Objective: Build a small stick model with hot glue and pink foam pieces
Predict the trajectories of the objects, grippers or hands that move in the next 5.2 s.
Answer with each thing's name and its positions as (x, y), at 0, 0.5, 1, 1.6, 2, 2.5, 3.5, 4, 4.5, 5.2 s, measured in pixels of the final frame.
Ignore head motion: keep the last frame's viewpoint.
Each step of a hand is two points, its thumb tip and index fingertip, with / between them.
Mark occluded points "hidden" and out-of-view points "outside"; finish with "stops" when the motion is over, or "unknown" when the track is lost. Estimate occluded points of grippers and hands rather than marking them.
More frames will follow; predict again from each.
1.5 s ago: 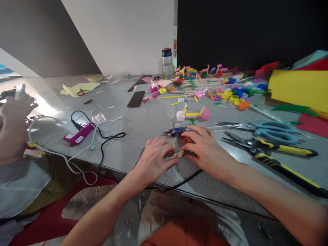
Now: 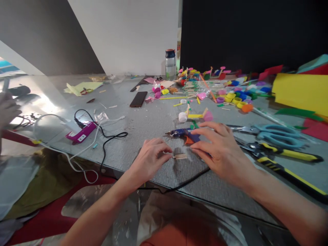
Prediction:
small bundle of wooden sticks: (181, 156) (181, 156) (206, 153) (206, 153) (241, 161) (233, 159) (225, 160) stops
yellow and black pliers: (270, 156) (270, 156) (270, 156) (270, 156) (270, 156) (270, 156) (270, 156) (273, 156) (175, 117) (157, 91)
left hand: (173, 155)/(173, 157) (177, 157)/(174, 159) (206, 148)/(201, 151) (232, 139)/(232, 142) (235, 173)/(224, 160) (234, 163)/(223, 159) (210, 145)/(206, 148) (171, 150)/(172, 152) (166, 162)/(161, 168) unknown
right hand: (193, 148)/(191, 152) (187, 154)/(188, 156) (223, 125)/(217, 129) (282, 124)/(271, 128) (242, 159)/(235, 155) (239, 163)/(235, 163) (286, 124)/(283, 131) (284, 171)/(275, 169) (191, 127)/(190, 124) (168, 94)/(170, 95)

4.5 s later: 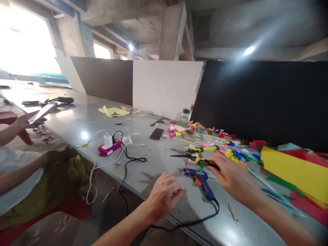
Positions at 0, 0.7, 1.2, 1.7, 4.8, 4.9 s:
yellow and black pliers: (200, 157) (181, 134) (182, 136) (183, 136) (201, 138) (201, 138)
right hand: (208, 167)/(206, 165) (188, 138)/(189, 139) (187, 139)/(188, 141) (186, 139)/(188, 140) (206, 141)/(207, 144) (206, 141)/(207, 144)

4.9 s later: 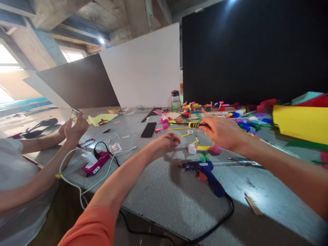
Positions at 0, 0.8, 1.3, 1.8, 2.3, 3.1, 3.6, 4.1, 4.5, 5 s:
small bundle of wooden sticks: (253, 204) (253, 204) (253, 204) (253, 204) (253, 204) (248, 192) (250, 192) (249, 196) stops
yellow and black pliers: (194, 124) (199, 125) (166, 144) (181, 147) stops
blue hot glue gun: (204, 170) (204, 170) (204, 170) (204, 170) (204, 170) (204, 170) (204, 170) (204, 170) (204, 170) (209, 163)
left hand: (176, 146)/(179, 145) (173, 160)/(172, 161) (111, 244)/outside (137, 206)/(135, 210) (245, 199)/(240, 197) (254, 199)/(247, 191) (258, 202)/(248, 195) (218, 150)/(215, 152) (185, 133)/(185, 134) (182, 136)/(183, 137)
right hand: (201, 127)/(203, 129) (204, 127)/(206, 129) (172, 143)/(172, 142) (177, 134)/(176, 136) (267, 187)/(268, 192) (259, 198)/(254, 191) (258, 198)/(259, 196) (281, 162)/(279, 167) (250, 166)/(252, 171) (210, 171)/(218, 173)

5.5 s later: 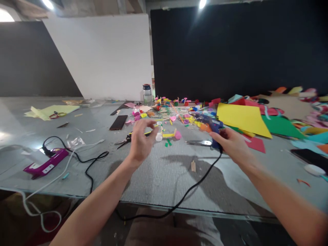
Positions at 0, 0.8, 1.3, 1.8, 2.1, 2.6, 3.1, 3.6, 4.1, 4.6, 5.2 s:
small bundle of wooden sticks: (193, 166) (194, 166) (192, 163) (186, 158) (186, 158) (186, 158) (186, 158) (188, 157) (186, 151) (181, 142) (179, 143)
blue hot glue gun: (212, 125) (230, 128) (245, 125) (236, 126) (235, 126) (236, 129) (226, 132) (231, 131) (232, 131) (221, 140) (217, 147)
left hand: (157, 127)/(157, 125) (195, 159)/(194, 161) (191, 164)/(189, 163) (179, 136)/(178, 124) (178, 136)/(182, 124) (177, 140)/(179, 131) (180, 147)/(181, 135) (189, 160)/(187, 160) (187, 154)/(187, 154) (186, 148)/(182, 145) (182, 146)/(180, 144)
right hand: (209, 132)/(215, 138) (224, 133)/(229, 133) (233, 130)/(232, 136) (226, 132)/(226, 135) (224, 133)/(224, 136) (221, 137)/(220, 138) (214, 140)/(212, 138) (218, 138)/(219, 138) (219, 138)/(216, 140) (213, 147)/(207, 150) (209, 153)/(205, 159)

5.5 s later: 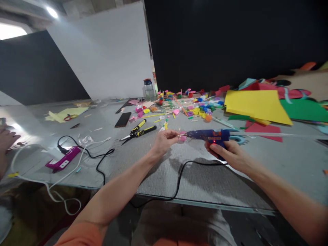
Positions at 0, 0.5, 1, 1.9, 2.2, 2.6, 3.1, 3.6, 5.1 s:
blue hot glue gun: (213, 137) (213, 137) (213, 136) (214, 136) (214, 137) (214, 137) (215, 137) (215, 136) (218, 132)

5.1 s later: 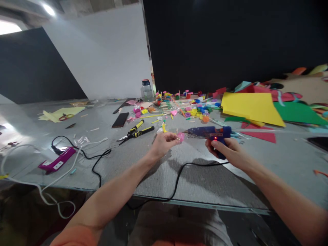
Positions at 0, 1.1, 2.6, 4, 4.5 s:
small bundle of wooden sticks: (177, 137) (180, 152) stops
blue hot glue gun: (215, 133) (221, 127) (207, 141) (206, 144) (205, 144)
yellow stick model with pink and white ends: (169, 132) (173, 134) (176, 136) stops
left hand: (182, 142)/(181, 142) (177, 137)/(175, 130) (179, 131)/(176, 142) stops
right hand: (209, 141)/(211, 151) (219, 131)/(213, 140) (203, 149)/(200, 151) (202, 151)/(205, 154) (201, 150)/(205, 153)

